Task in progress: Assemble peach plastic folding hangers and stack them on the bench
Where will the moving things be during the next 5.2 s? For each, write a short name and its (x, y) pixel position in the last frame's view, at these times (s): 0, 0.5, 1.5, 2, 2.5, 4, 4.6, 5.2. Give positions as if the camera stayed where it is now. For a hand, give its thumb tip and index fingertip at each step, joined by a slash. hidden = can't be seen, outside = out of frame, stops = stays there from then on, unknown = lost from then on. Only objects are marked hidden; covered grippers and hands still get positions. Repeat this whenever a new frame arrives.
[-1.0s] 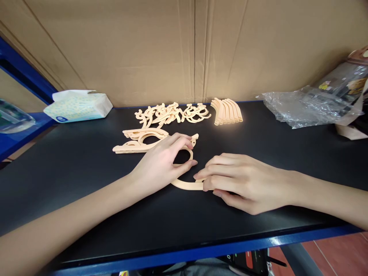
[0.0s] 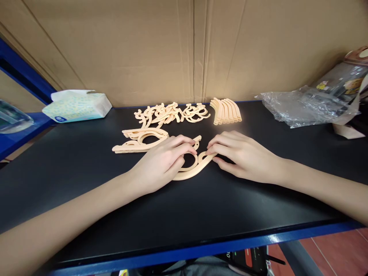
peach plastic folding hanger: (193, 162) (203, 163) (205, 164) (205, 164) (199, 151) stops
left hand: (184, 153)/(197, 158) (187, 158)/(204, 157) (200, 181)/(204, 144) (201, 181)/(203, 145) (198, 167)/(196, 137) (196, 172)/(195, 136) (198, 172)/(197, 135) (194, 164)/(197, 134)
right hand: (215, 158)/(209, 159) (219, 146)/(213, 143) (210, 185)/(201, 156) (210, 186)/(204, 157) (212, 146)/(211, 130) (210, 147)/(217, 152) stops

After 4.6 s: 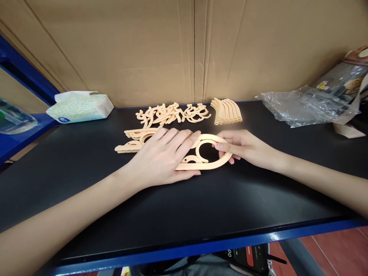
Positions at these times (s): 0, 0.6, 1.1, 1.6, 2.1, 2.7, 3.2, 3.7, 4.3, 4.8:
peach plastic folding hanger: (200, 153) (199, 152) (194, 150) (144, 133) (144, 136) stops
left hand: (199, 171)/(198, 135) (195, 163)/(198, 134) (196, 164)/(196, 131) (143, 140)/(139, 123) (142, 145)/(143, 126) (141, 146)/(145, 124) (141, 146)/(144, 123) (129, 150)/(133, 121) stops
right hand: (211, 146)/(219, 153) (212, 147)/(217, 151) (214, 142)/(214, 150) (214, 143)/(212, 149) (214, 147)/(212, 151) stops

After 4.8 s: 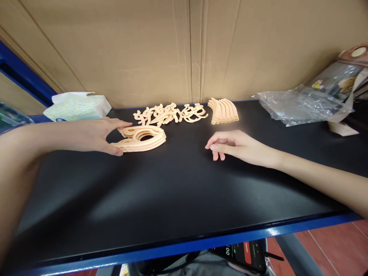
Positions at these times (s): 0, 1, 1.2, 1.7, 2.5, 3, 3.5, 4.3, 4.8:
long curved peach hanger arm: hidden hidden hidden hidden hidden (235, 108) (241, 97) (205, 149) (203, 151)
long curved peach hanger arm: hidden hidden hidden hidden hidden (238, 107) (244, 94) (205, 145) (204, 147)
left hand: (124, 148)/(129, 123) (195, 168)/(201, 141) (195, 169)/(199, 143) (194, 168)/(198, 147) (194, 169)/(199, 147) (194, 169)/(199, 147) (194, 169)/(199, 147) (185, 152)/(189, 143) (186, 156)/(190, 149)
right hand: (211, 148)/(208, 152) (210, 147)/(207, 151) (210, 140)/(208, 145) (238, 106)/(240, 105) (231, 107)/(235, 105) (237, 106)/(237, 104) (241, 95)/(244, 90) (207, 154)/(200, 147) (205, 154)/(210, 149)

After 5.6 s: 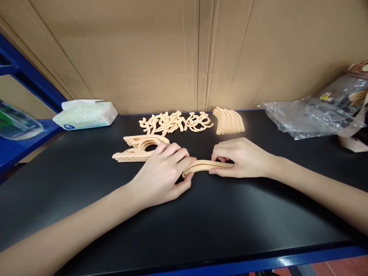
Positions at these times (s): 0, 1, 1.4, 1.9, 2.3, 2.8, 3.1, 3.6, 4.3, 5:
peach plastic hanger hook: hidden hidden (203, 120) (206, 135) (215, 148) (216, 149) (215, 149) (217, 155) stops
left hand: (191, 170)/(196, 163) (192, 174)/(196, 164) (191, 173)/(195, 164) (192, 176)/(196, 163) (193, 174)/(197, 162) (192, 175)/(197, 164) (192, 175)/(196, 163) (168, 132)/(163, 136) (156, 131)/(136, 136) (151, 132)/(139, 138)
right hand: (211, 170)/(220, 164) (209, 122)/(209, 123) (206, 121)/(207, 124) (212, 139)/(218, 143) (216, 151)/(228, 157) (214, 153)/(225, 160) (213, 154)/(223, 159) (221, 142)/(228, 151) stops

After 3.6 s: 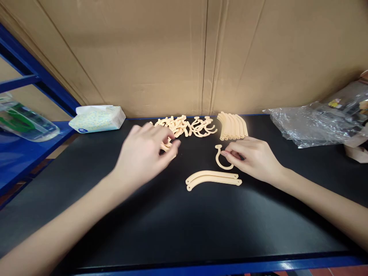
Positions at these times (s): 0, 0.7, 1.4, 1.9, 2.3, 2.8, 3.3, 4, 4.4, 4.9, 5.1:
pair of small peach hanger clips: hidden (157, 130) (156, 129) (155, 116) (205, 151) (208, 159) (208, 156) (204, 158) stops
left hand: (175, 142)/(170, 144) (163, 137)/(145, 142) (159, 138)/(147, 144) (160, 132)/(151, 139) (196, 168)/(190, 177) (196, 167)/(191, 177) (194, 162)/(192, 162) (187, 163)/(187, 164) (187, 162)/(188, 162) (187, 162)/(190, 162) (187, 161)/(191, 161)
right hand: (224, 151)/(231, 159) (225, 151)/(233, 160) (224, 152)/(232, 160) (225, 152)/(232, 160) (222, 157)/(216, 136) (219, 157)/(214, 148) (215, 157)/(211, 151) (209, 159)/(211, 158) (210, 159)/(212, 156) stops

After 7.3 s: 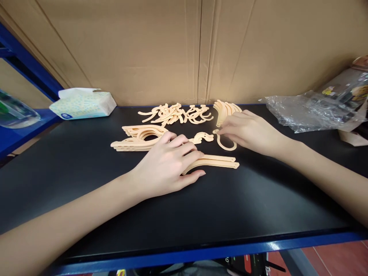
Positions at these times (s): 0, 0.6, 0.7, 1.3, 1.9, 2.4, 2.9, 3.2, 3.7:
long curved peach hanger arm: (211, 163) (211, 163) (211, 163) (211, 163) (211, 163) (211, 163) (217, 172) (217, 172) (211, 165)
peach plastic hanger hook: (221, 143) (226, 145) (226, 145) (216, 131) (215, 133) (215, 133) stops
left hand: (204, 169)/(201, 158) (200, 166)/(194, 161) (201, 166)/(194, 161) (204, 164)/(203, 151) (205, 169)/(209, 152) (203, 173)/(195, 168) (203, 164)/(197, 162) (203, 168)/(196, 166) (204, 152)/(203, 151)
right hand: (225, 133)/(219, 134) (231, 133)/(230, 139) (231, 132)/(230, 139) (211, 144)/(214, 146) (211, 141)/(212, 147) stops

